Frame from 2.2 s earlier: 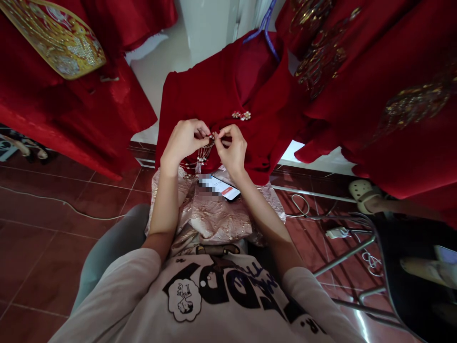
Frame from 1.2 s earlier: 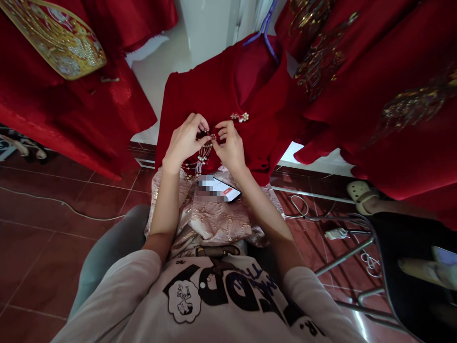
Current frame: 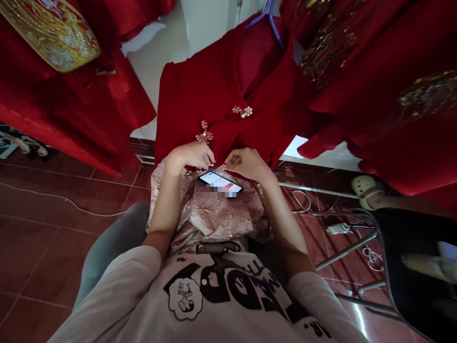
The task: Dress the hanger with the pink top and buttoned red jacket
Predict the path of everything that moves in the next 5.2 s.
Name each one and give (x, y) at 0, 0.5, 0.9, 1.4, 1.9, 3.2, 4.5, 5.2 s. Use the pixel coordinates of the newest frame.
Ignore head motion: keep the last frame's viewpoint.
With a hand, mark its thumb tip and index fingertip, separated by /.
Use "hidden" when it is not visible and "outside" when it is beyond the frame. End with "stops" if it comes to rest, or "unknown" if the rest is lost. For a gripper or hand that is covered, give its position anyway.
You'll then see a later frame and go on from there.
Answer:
left hand: (204, 168)/(213, 168) (206, 165)/(215, 167) (212, 165)/(211, 164) (208, 161)/(211, 163) (207, 160)/(214, 163) (207, 164)/(207, 162) (215, 164)/(213, 161) (216, 164)/(213, 158)

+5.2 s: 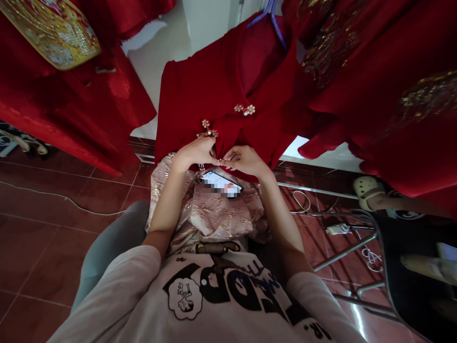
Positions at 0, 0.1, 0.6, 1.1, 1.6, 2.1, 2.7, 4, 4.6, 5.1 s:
left hand: (216, 164)/(213, 157) (219, 159)/(214, 154) (210, 129)/(211, 130) (210, 134)/(208, 136) (209, 133)/(207, 133) (211, 136)/(209, 134) (241, 113)/(246, 105) (241, 114)/(251, 108) stops
right hand: (219, 164)/(224, 162) (222, 165)/(227, 163) (235, 166)/(240, 163) (234, 167)/(240, 164) (234, 167)/(240, 164) (236, 168)/(240, 164) (241, 170)/(246, 167) (243, 167)/(243, 165) stops

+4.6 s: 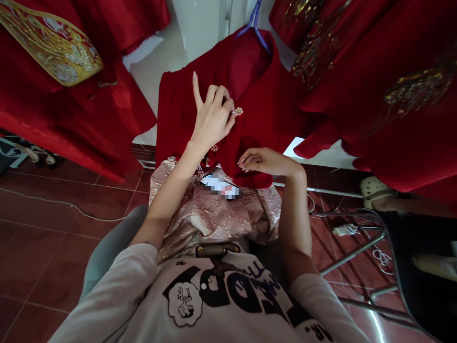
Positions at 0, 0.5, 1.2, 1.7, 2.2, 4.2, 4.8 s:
red jacket with floral clasps: (223, 110) (223, 109) (222, 110) (224, 110) (223, 110) (163, 151) (163, 151)
pink brocade top: (216, 212) (216, 212) (216, 212) (216, 212) (216, 212) (216, 200) (217, 199)
left hand: (237, 116)/(243, 111) (236, 116)/(246, 110) (238, 111)/(246, 112) (237, 113)/(245, 110) (239, 110)/(247, 111) (178, 83)/(173, 66) (179, 58)/(171, 80)
right hand: (239, 168)/(239, 166) (239, 168)/(239, 166) (239, 168)/(239, 165) (239, 168)/(239, 165) (237, 158)/(240, 157) (298, 91)/(295, 94) (310, 91)/(309, 90)

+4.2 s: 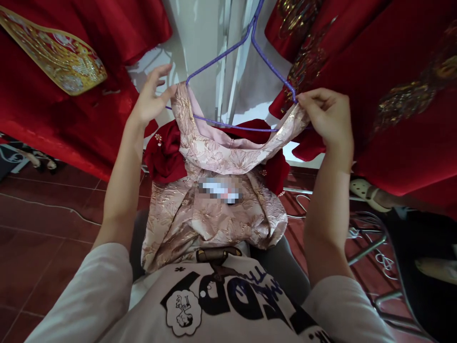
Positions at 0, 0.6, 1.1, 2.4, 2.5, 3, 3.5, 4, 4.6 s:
left hand: (180, 92)/(175, 76) (181, 69)/(172, 89) (174, 115)/(171, 125) (240, 144)/(237, 152) (240, 144)/(236, 153) (242, 147)/(239, 154) (244, 147)/(241, 153) (155, 96)/(157, 113) (155, 92)/(156, 112)
right hand: (295, 99)/(291, 102) (306, 99)/(305, 98) (291, 135)/(291, 138) (329, 125)/(328, 123) (331, 126)/(329, 124) (329, 110)/(321, 110) (294, 86)/(290, 91) (306, 79)/(298, 88) (306, 76)/(299, 88)

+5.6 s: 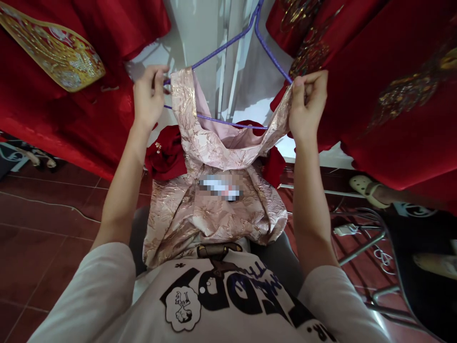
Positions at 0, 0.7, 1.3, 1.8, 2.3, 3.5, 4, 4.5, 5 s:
red jacket with floral clasps: (166, 155) (186, 140) (211, 120) (211, 106) (216, 98) (226, 101) (227, 113) (221, 107) (222, 108)
right hand: (302, 75)/(296, 87) (300, 74)/(296, 87) (298, 77)/(297, 96) (256, 97)/(268, 100) (289, 84)/(304, 67) (270, 103)/(266, 98) (241, 109)/(239, 113) (232, 125)/(233, 116) (239, 127)/(236, 116)

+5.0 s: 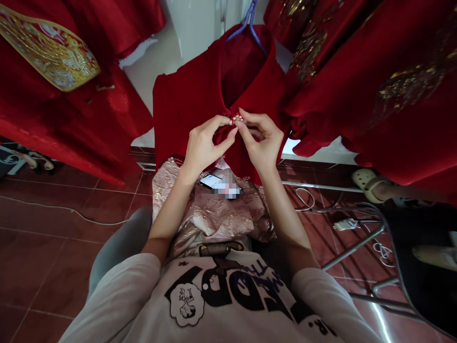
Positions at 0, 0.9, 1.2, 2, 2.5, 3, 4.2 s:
left hand: (231, 130)/(233, 125) (229, 131)/(233, 132) (230, 134)/(234, 133) (234, 124)/(237, 125) (239, 135)/(242, 122) (239, 138)/(234, 135) (229, 158)/(225, 158)
right hand: (237, 124)/(234, 113) (232, 128)/(233, 112) (229, 129)/(231, 113) (231, 119)/(233, 109) (232, 120)/(240, 100) (248, 145)/(251, 148) (234, 141)/(240, 141)

